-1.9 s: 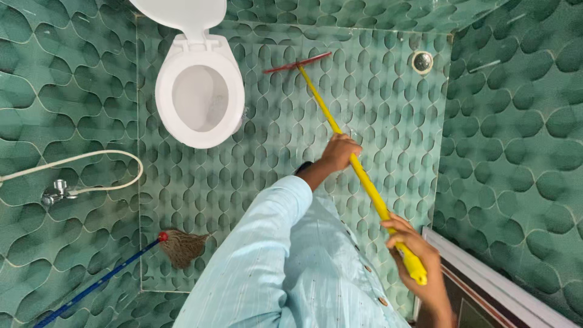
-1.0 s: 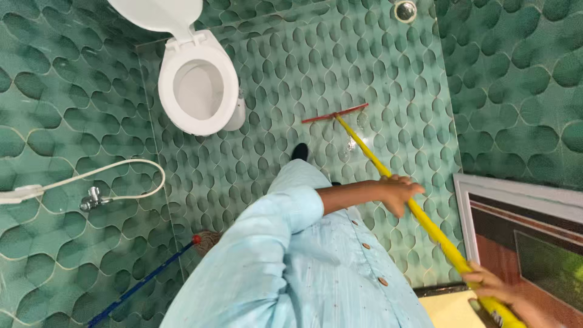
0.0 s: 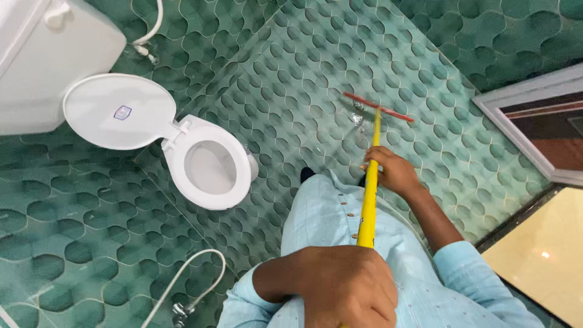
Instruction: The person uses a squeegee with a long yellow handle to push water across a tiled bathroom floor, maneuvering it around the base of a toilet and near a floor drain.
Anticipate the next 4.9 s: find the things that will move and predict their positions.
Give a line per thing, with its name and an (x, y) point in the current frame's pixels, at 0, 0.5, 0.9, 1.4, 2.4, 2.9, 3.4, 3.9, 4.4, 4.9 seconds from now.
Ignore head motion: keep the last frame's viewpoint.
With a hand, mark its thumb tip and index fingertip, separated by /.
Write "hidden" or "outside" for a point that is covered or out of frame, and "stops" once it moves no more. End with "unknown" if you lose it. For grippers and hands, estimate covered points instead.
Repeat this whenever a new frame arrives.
yellow-handled floor squeegee with red blade: (375, 150) (401, 173) (415, 193) (397, 171) (328, 65) (353, 96) (350, 7) outside (360, 54) (320, 11)
left hand: outside/(361, 317) (344, 276)/(328, 245) (382, 245)/(366, 223) (361, 205)/(349, 178) outside outside/(284, 6) outside outside outside outside
right hand: (365, 169)/(368, 159) (379, 190)/(389, 184) (379, 209)/(391, 208) (369, 198)/(367, 190) (321, 103)/(322, 99) (344, 124)/(347, 119) (332, 44)/(336, 37) (322, 32)/(325, 24) (349, 86)/(349, 80) (305, 47)/(308, 40)

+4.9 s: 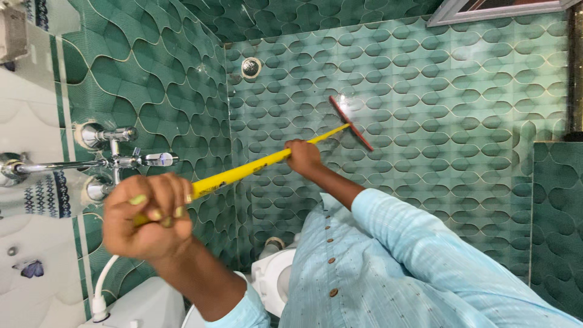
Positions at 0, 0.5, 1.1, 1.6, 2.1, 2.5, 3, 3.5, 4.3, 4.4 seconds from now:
yellow-handled floor squeegee with red blade: (291, 152) (285, 151) (332, 112) (371, 141) (409, 160) (410, 226) (404, 312) (423, 304) (431, 256) (439, 273)
left hand: (128, 201)/(147, 218) (129, 262)/(146, 267) (302, 199)/(301, 197) (390, 310)/(390, 325) (519, 315)/(506, 316) outside outside outside outside outside
right hand: (290, 158)/(287, 151) (291, 155)/(284, 151) (335, 115)/(332, 109) (359, 166)/(351, 160) (393, 159)/(385, 156) (395, 203)/(388, 200) (391, 275)/(383, 273) (425, 291)/(417, 292) (418, 229)/(409, 229) (425, 246)/(417, 245)

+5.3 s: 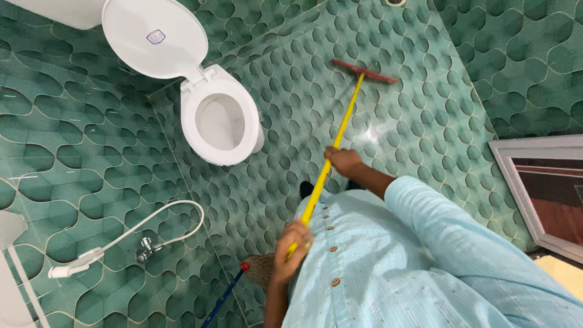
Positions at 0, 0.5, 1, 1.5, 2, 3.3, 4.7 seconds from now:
yellow-handled floor squeegee with red blade: (336, 146) (320, 166) (315, 176) (331, 157) (352, 131) (351, 157) (349, 151)
left hand: (308, 245)/(301, 246) (267, 299)/(267, 293) (265, 294)/(260, 304) (299, 260)/(289, 261) (345, 202)/(333, 200) (328, 278)/(312, 272) (346, 271)/(329, 267)
right hand: (331, 161)/(331, 157) (316, 185)/(311, 179) (314, 191)/(308, 187) (327, 173)/(322, 164) (355, 136)/(343, 140) (337, 166)/(335, 175) (340, 159)/(335, 170)

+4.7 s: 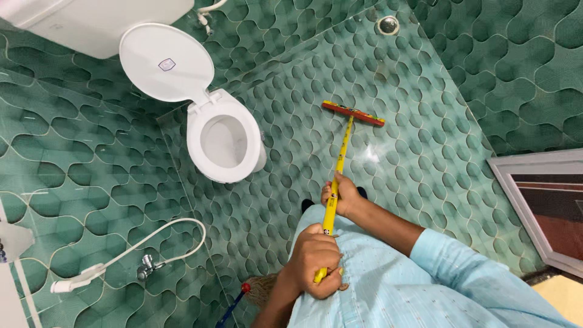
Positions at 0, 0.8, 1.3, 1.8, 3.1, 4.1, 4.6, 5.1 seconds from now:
yellow-handled floor squeegee with red blade: (341, 163) (346, 147) (363, 130) (357, 151) (373, 90) (387, 78) (383, 56) (395, 62)
left hand: (337, 275)/(320, 271) (347, 248)/(334, 244) (367, 232)/(359, 229) (360, 259)/(348, 251) (365, 170)/(359, 163) (396, 163)/(388, 153) (384, 138)/(378, 129) (394, 128)/(388, 117)
right hand: (335, 173)/(330, 184) (344, 157)/(337, 167) (361, 139)/(354, 148) (353, 171)/(343, 179) (363, 113)/(356, 120) (369, 117)/(364, 125) (370, 89)/(365, 97) (381, 94)/(376, 101)

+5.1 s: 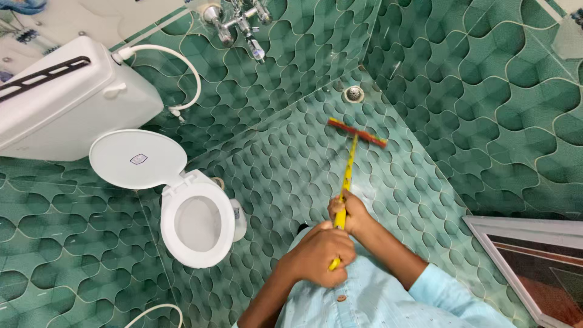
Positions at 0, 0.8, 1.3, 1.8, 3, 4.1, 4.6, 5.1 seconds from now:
yellow-handled floor squeegee with red blade: (347, 179) (370, 166) (371, 160) (363, 159) (369, 159) (376, 161) (376, 160) (382, 165)
left hand: (340, 273)/(332, 265) (358, 257)/(350, 250) (360, 244)/(352, 240) (367, 256)/(360, 252) (370, 257)/(366, 251) (382, 260)/(376, 253) (382, 261)/(378, 254) (403, 277)/(397, 266)
right hand: (345, 189)/(339, 198) (359, 185)/(355, 193) (358, 179)/(354, 187) (354, 184)/(352, 193) (352, 183)/(356, 190) (355, 192)/(365, 197) (354, 192)/(363, 196) (366, 200)/(376, 204)

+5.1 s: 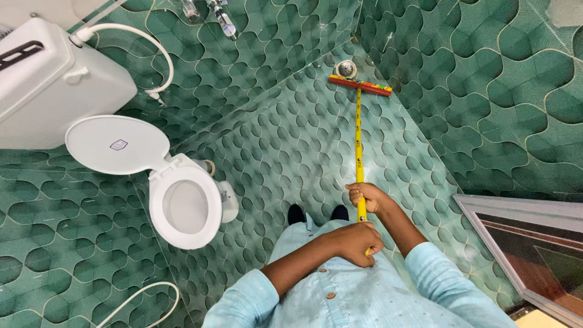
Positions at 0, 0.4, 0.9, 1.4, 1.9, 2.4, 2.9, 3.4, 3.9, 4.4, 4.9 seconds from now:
yellow-handled floor squeegee with red blade: (359, 148) (366, 156) (369, 152) (366, 135) (351, 141) (348, 129) (370, 132) (386, 137) (394, 115) (395, 135) (393, 110)
left hand: (371, 262)/(365, 252) (397, 290)/(388, 274) (400, 282)/(399, 263) (399, 240)/(405, 237) (377, 246)/(383, 246) (372, 222)/(376, 218) (364, 237)/(373, 201) (319, 239)/(318, 220) (321, 238)/(320, 223) (320, 236)/(322, 225) (314, 239)/(316, 229)
right hand: (346, 183)/(356, 187) (359, 198)/(368, 199) (363, 194)/(373, 195) (364, 175)/(373, 176) (346, 176)/(353, 179) (338, 160)/(348, 162) (378, 162)/(387, 175) (409, 171)/(408, 181) (411, 135)/(422, 152) (425, 168)/(427, 178) (416, 132)/(427, 144)

